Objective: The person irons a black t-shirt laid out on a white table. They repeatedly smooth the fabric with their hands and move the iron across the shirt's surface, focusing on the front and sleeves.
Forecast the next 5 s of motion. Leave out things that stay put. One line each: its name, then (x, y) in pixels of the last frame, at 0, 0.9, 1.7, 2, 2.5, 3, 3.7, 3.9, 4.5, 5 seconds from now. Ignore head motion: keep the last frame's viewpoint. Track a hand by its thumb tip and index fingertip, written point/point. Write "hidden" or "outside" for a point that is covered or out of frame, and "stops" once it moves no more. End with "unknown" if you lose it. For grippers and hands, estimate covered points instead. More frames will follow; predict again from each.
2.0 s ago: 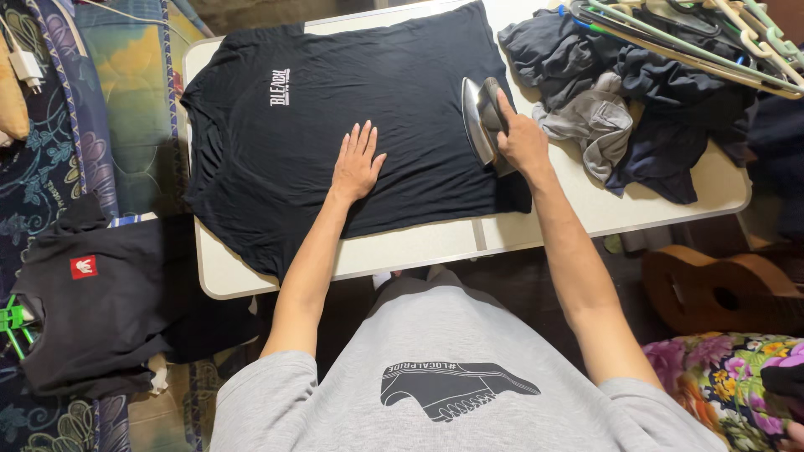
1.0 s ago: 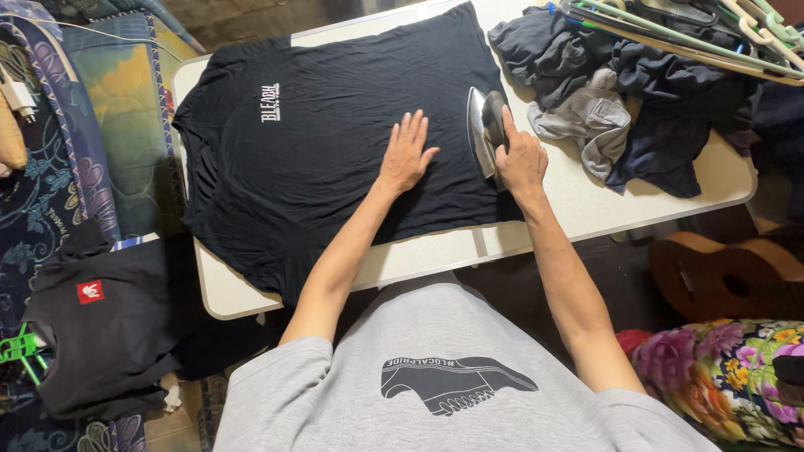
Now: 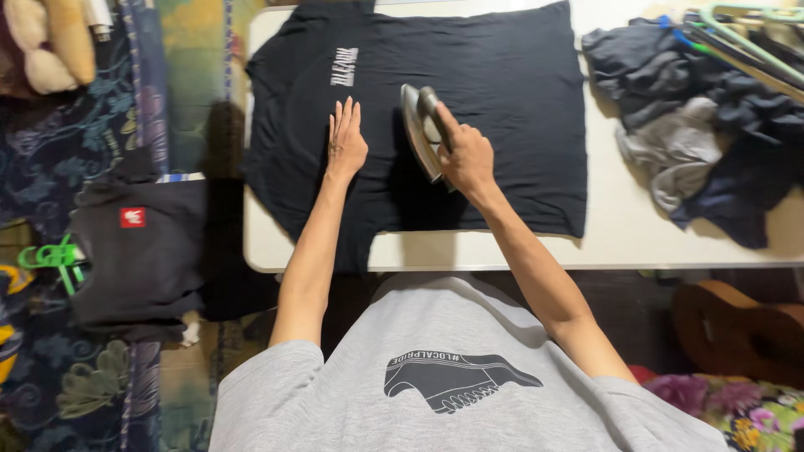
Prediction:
silver clothes iron with dark handle: (426, 133) (323, 160) (375, 135) (403, 131) (430, 121) (446, 126) (492, 111) (489, 120) (499, 104) (532, 102)
left hand: (354, 132)/(356, 103) (294, 154)/(281, 131) (342, 147)/(325, 123) (355, 147)/(350, 121) (358, 120)/(332, 93) (391, 121)/(363, 100) (436, 137)/(422, 103) (419, 117)/(390, 92) (444, 118)/(418, 87) (448, 110)/(423, 78)
right hand: (444, 145)/(439, 101) (351, 167)/(321, 137) (397, 147)/(385, 109) (425, 146)/(416, 107) (448, 140)/(444, 99) (466, 144)/(459, 103) (509, 130)/(508, 87) (511, 137)/(503, 95) (516, 123)/(515, 80) (549, 118)/(557, 76)

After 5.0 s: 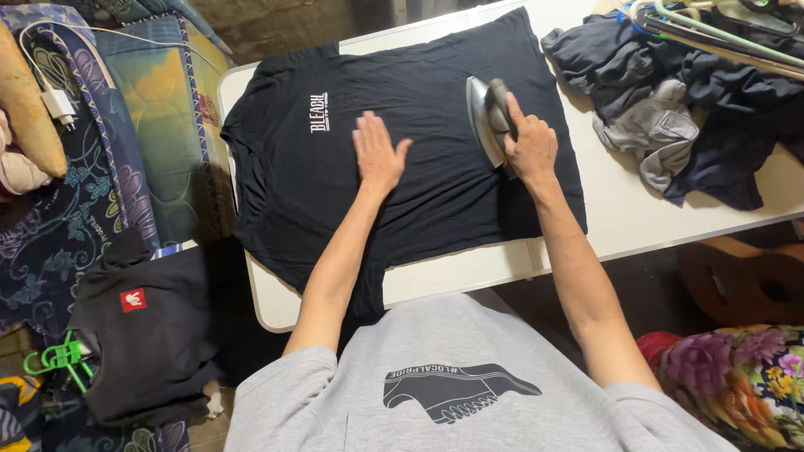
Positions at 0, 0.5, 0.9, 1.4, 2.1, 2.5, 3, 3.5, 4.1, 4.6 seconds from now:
silver clothes iron with dark handle: (490, 122) (513, 113) (517, 111) (516, 103) (471, 117) (523, 100) (463, 123) (359, 175) (318, 183) (292, 180)
black t-shirt with white BLEACH print: (402, 154) (402, 154) (402, 154) (402, 154) (402, 154) (402, 154) (402, 154) (402, 154) (402, 154) (368, 164)
left hand: (410, 140)/(379, 114) (411, 131)/(383, 109) (419, 129)/(381, 108) (448, 152)/(434, 121) (443, 155)/(429, 126) (442, 155)/(426, 123) (387, 149)/(370, 128) (292, 179)/(272, 161) (273, 174)/(260, 170) (253, 170)/(240, 165)
right hand: (510, 134)/(508, 93) (530, 127)/(534, 85) (540, 122)/(538, 81) (527, 117)/(538, 74) (490, 132)/(487, 91) (536, 113)/(545, 71) (484, 137)/(484, 96) (369, 179)/(368, 152) (332, 183)/(327, 158) (313, 179)/(302, 157)

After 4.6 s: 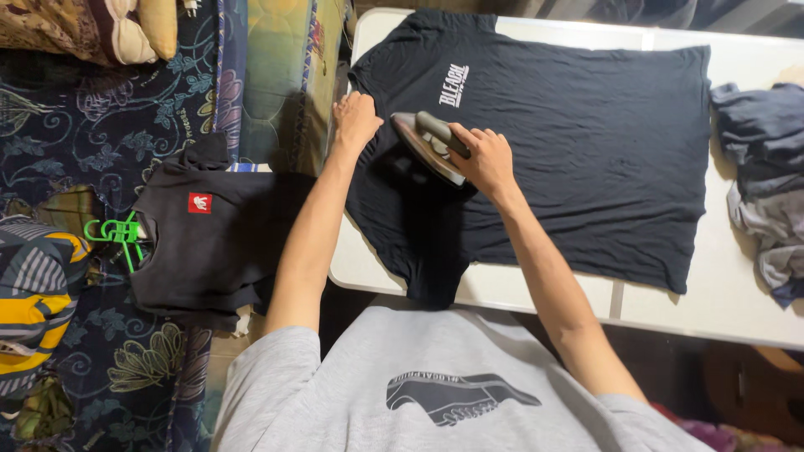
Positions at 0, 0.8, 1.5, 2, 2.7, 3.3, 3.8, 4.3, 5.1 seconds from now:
silver clothes iron with dark handle: (431, 146) (424, 114) (425, 110) (423, 81) (429, 68) (423, 62) (431, 85) (449, 96) (455, 111)
black t-shirt with white BLEACH print: (523, 156) (504, 145) (507, 140) (521, 145) stops
left hand: (380, 120)/(369, 110) (369, 42)/(360, 44) (393, 11)/(383, 11) (391, 83)/(368, 52) (404, 98)/(365, 50) (399, 100)/(366, 54) (379, 78)/(367, 48) (378, 81)/(366, 52) (400, 104)/(406, 76)
right hand: (451, 152)/(451, 125) (438, 124)/(444, 98) (438, 124)/(443, 98) (440, 88)/(444, 67) (445, 73)/(447, 44) (443, 67)/(442, 39) (453, 88)/(447, 59) (470, 104)/(467, 74) (474, 115)/(471, 90)

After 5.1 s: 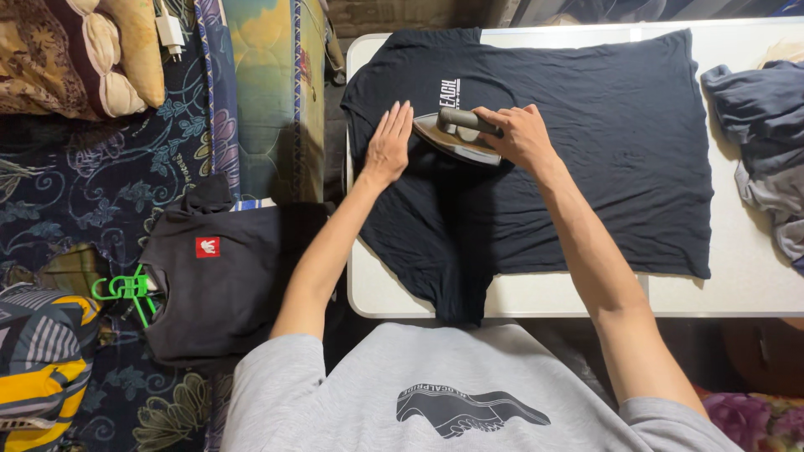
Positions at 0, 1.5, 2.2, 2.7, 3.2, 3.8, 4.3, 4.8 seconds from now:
silver clothes iron with dark handle: (460, 134) (503, 172) (511, 169) (479, 199) (467, 191) (469, 179) (489, 185) (498, 201)
left hand: (400, 133)/(404, 104) (423, 154)/(429, 127) (434, 175)/(422, 150) (397, 186)/(385, 161) (393, 181)/(382, 155) (409, 193)/(392, 162) (403, 190)/(388, 163) (455, 189)/(446, 163)
right hand: (480, 136)/(474, 111) (526, 176)/(520, 147) (528, 171)/(531, 145) (503, 203)/(494, 177) (503, 184)/(484, 167) (505, 177)/(494, 156) (522, 182)/(513, 164) (523, 196)/(512, 176)

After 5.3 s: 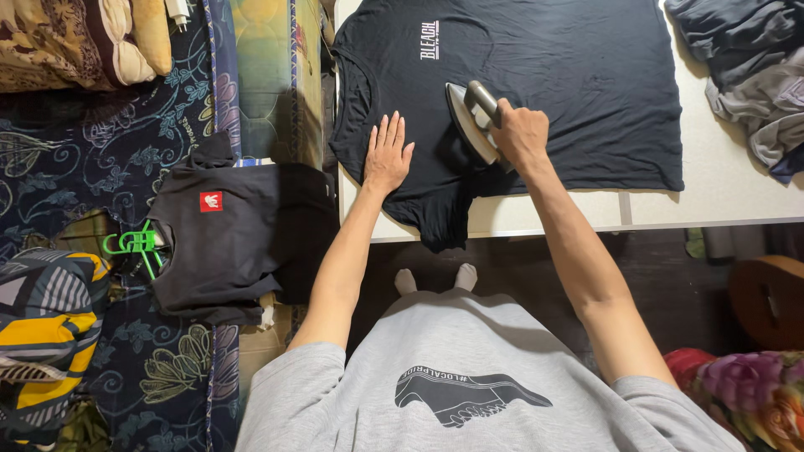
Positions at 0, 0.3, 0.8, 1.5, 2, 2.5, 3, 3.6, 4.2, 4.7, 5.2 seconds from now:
silver clothes iron with dark handle: (476, 122) (477, 120) (500, 111) (502, 109) (488, 108) (468, 119) (463, 122) (473, 98) (503, 88) (502, 102) (523, 102)
left hand: (411, 146)/(401, 119) (411, 145)/(400, 119) (447, 129)/(432, 99) (444, 134)/(431, 107) (438, 139)/(424, 112) (438, 140)/(427, 112) (431, 129)/(418, 100) (422, 109)/(409, 82) (423, 109)/(400, 83) (459, 110)/(439, 83) (463, 107)/(439, 78)
right hand: (495, 123)/(502, 110) (490, 126)/(502, 113) (503, 116)/(520, 78) (510, 112)/(517, 71) (500, 112)/(497, 72) (483, 124)/(473, 85) (477, 127)/(472, 87) (483, 104)/(486, 62) (511, 90)/(522, 48) (518, 109)/(513, 65) (536, 108)/(537, 64)

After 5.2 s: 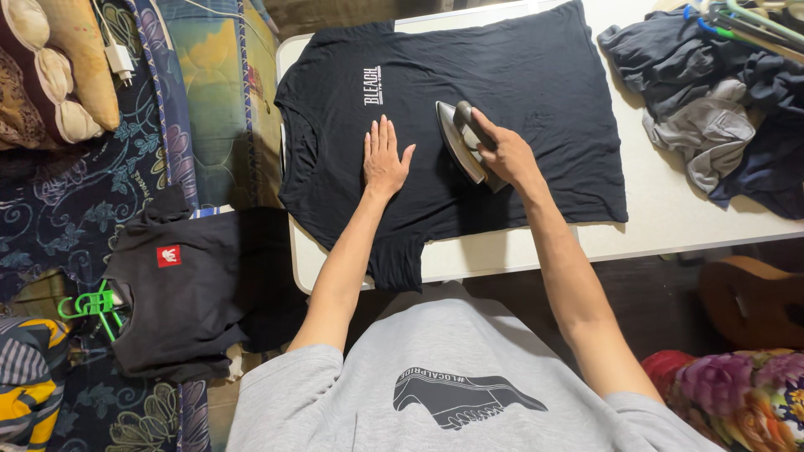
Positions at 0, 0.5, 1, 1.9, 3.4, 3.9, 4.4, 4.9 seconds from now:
silver clothes iron with dark handle: (466, 142) (474, 126) (486, 119) (435, 169) (442, 142) (425, 153) (433, 164) (455, 125)
left hand: (413, 148)/(388, 122) (416, 138)/(382, 118) (410, 143)/(388, 120) (390, 149)/(381, 126) (391, 148)/(382, 121) (394, 142)/(377, 122) (384, 147)/(370, 124) (385, 147)/(371, 124)
right hand: (479, 147)/(474, 107) (485, 133)/(485, 92) (493, 128)/(504, 85) (460, 174)/(434, 142) (467, 148)/(445, 112) (444, 159)/(425, 124) (454, 169)/(430, 136) (468, 132)/(464, 89)

